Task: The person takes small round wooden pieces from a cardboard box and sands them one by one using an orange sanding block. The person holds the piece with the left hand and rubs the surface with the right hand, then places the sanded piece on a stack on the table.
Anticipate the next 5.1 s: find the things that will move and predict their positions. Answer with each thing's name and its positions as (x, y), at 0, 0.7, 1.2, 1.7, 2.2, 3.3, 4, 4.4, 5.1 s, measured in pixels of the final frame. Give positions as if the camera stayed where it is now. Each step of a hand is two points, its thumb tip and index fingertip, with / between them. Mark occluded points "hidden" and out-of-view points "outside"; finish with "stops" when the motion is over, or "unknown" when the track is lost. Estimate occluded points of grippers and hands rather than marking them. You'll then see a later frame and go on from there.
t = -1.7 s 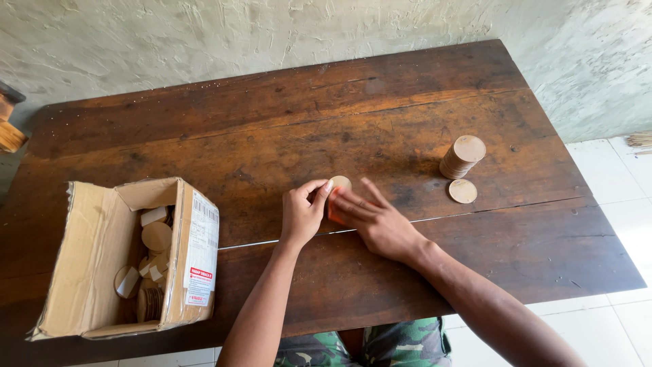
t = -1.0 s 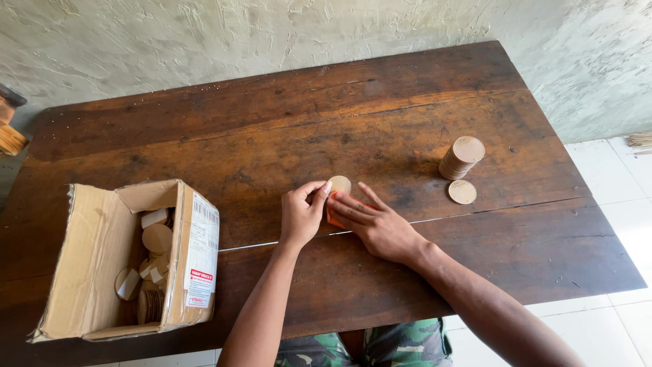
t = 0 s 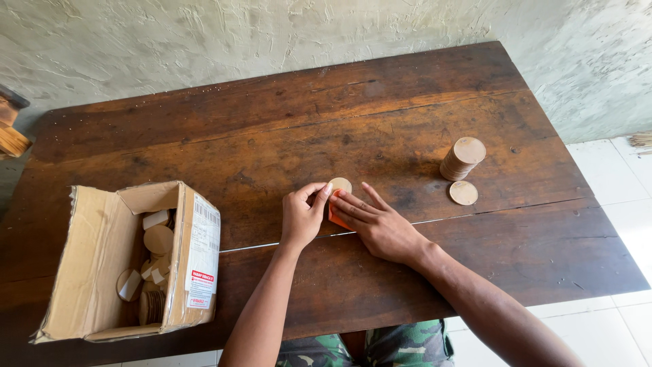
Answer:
round wooden disc: (339, 187) (334, 186) (332, 182) (353, 201) (362, 195) (467, 195) stops
orange sandpaper: (339, 211) (344, 200) (356, 202) (366, 208) (366, 208) (366, 208) (366, 208) (366, 208) (355, 204)
left hand: (328, 186)/(335, 188) (324, 185)/(330, 184) (321, 181)/(323, 178) (347, 198)/(348, 195) (324, 182)/(331, 186) (322, 190)/(326, 190) (323, 190)/(326, 191) (323, 190)/(324, 191) (320, 191)/(323, 187)
right hand: (356, 224)/(333, 209) (357, 217)/(336, 202) (346, 236)/(344, 204) (351, 224)/(363, 182) (358, 212)/(367, 177) (458, 204)/(485, 187) (453, 201)/(479, 184) (450, 207)/(488, 183) (351, 233)/(353, 203)

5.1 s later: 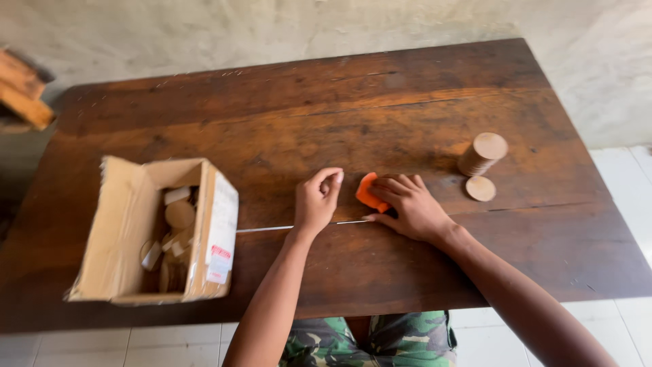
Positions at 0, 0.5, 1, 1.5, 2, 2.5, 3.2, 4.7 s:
orange sandpaper: (372, 193) (373, 189) (373, 186) (374, 187) (373, 187) (371, 186) (386, 176) (391, 171)
round wooden disc: (151, 255) (151, 255) hidden hidden hidden (267, 233) (370, 185) (364, 179)
left hand: (339, 178)/(342, 174) (345, 229)/(343, 203) (137, 254)/(148, 268) (139, 267)/(150, 268) (149, 246)/(152, 251) (250, 231)/(251, 240) (379, 192)/(361, 160) (362, 182)/(360, 182)
right hand: (368, 220)/(371, 192) (376, 205)/(366, 192) (374, 203)/(366, 192) (373, 202)/(366, 194) (373, 202)/(366, 194) (372, 201)/(368, 190) (391, 186)/(387, 176) (395, 187)/(386, 170)

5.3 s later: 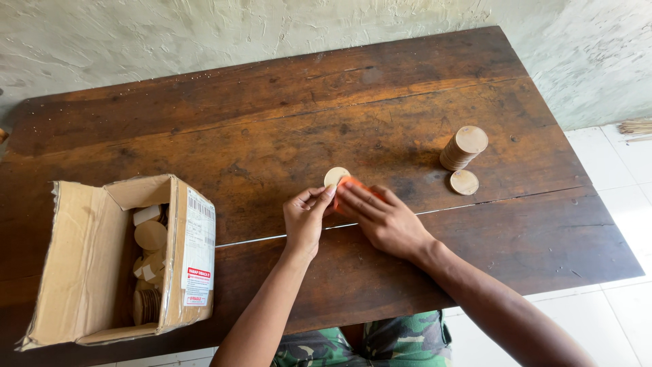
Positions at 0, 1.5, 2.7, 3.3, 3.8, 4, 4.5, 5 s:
orange sandpaper: (348, 192) (357, 185) (353, 195) (358, 187) (361, 184) (352, 195) (367, 179) (352, 195)
right hand: (356, 213)/(336, 200) (350, 212)/(340, 192) (345, 221)/(334, 204) (349, 216)/(339, 199) (351, 210)/(343, 192) (345, 222)/(334, 206) (360, 203)/(347, 183) (346, 221)/(335, 205)

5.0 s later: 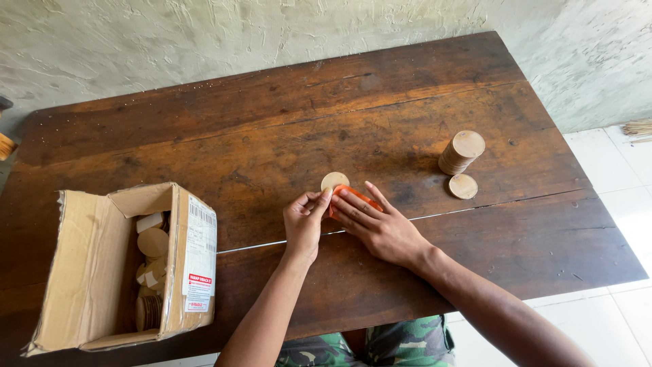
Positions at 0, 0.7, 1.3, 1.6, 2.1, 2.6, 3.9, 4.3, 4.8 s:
orange sandpaper: (349, 200) (348, 202) (353, 192) (360, 188) (354, 192) (362, 186) (356, 189) (354, 193) (345, 208)
right hand: (344, 226)/(333, 210) (343, 228)/(330, 212) (345, 221)/(336, 204) (353, 215)/(340, 196) (349, 220)/(336, 202) (355, 214)/(340, 194) (348, 216)/(336, 199) (346, 222)/(334, 205) (340, 232)/(329, 219)

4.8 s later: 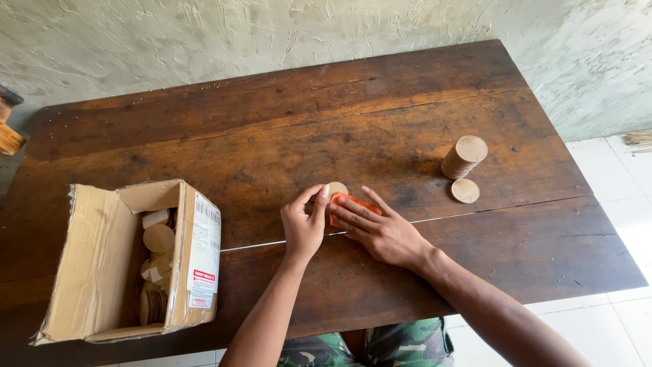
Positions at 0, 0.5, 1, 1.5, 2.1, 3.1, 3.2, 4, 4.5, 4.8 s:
orange sandpaper: (349, 208) (359, 192) (351, 202) (357, 195) (350, 206) (351, 203) (357, 195) (349, 207) (353, 200) (348, 208)
right hand: (344, 231)/(333, 218) (355, 219)/(340, 203) (345, 229)/(334, 213) (350, 223)/(338, 207) (343, 231)/(332, 217) (346, 230)/(333, 214) (349, 223)/(339, 206) (344, 232)/(332, 218) (347, 227)/(334, 211) (344, 234)/(332, 220)

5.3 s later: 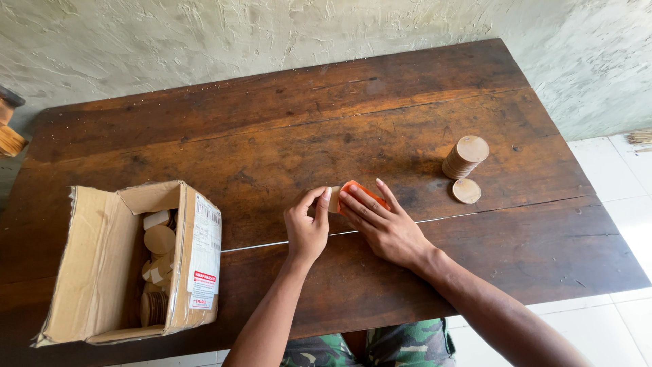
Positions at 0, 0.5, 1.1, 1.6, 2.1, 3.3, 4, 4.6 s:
orange sandpaper: (358, 196) (351, 209) (352, 208) (357, 199) (351, 209) (355, 202) stops
right hand: (351, 224)/(340, 208) (344, 233)/(332, 221) (345, 234)/(332, 222) (349, 226)/(338, 213) (344, 235)/(333, 223) (349, 229)/(334, 215) stops

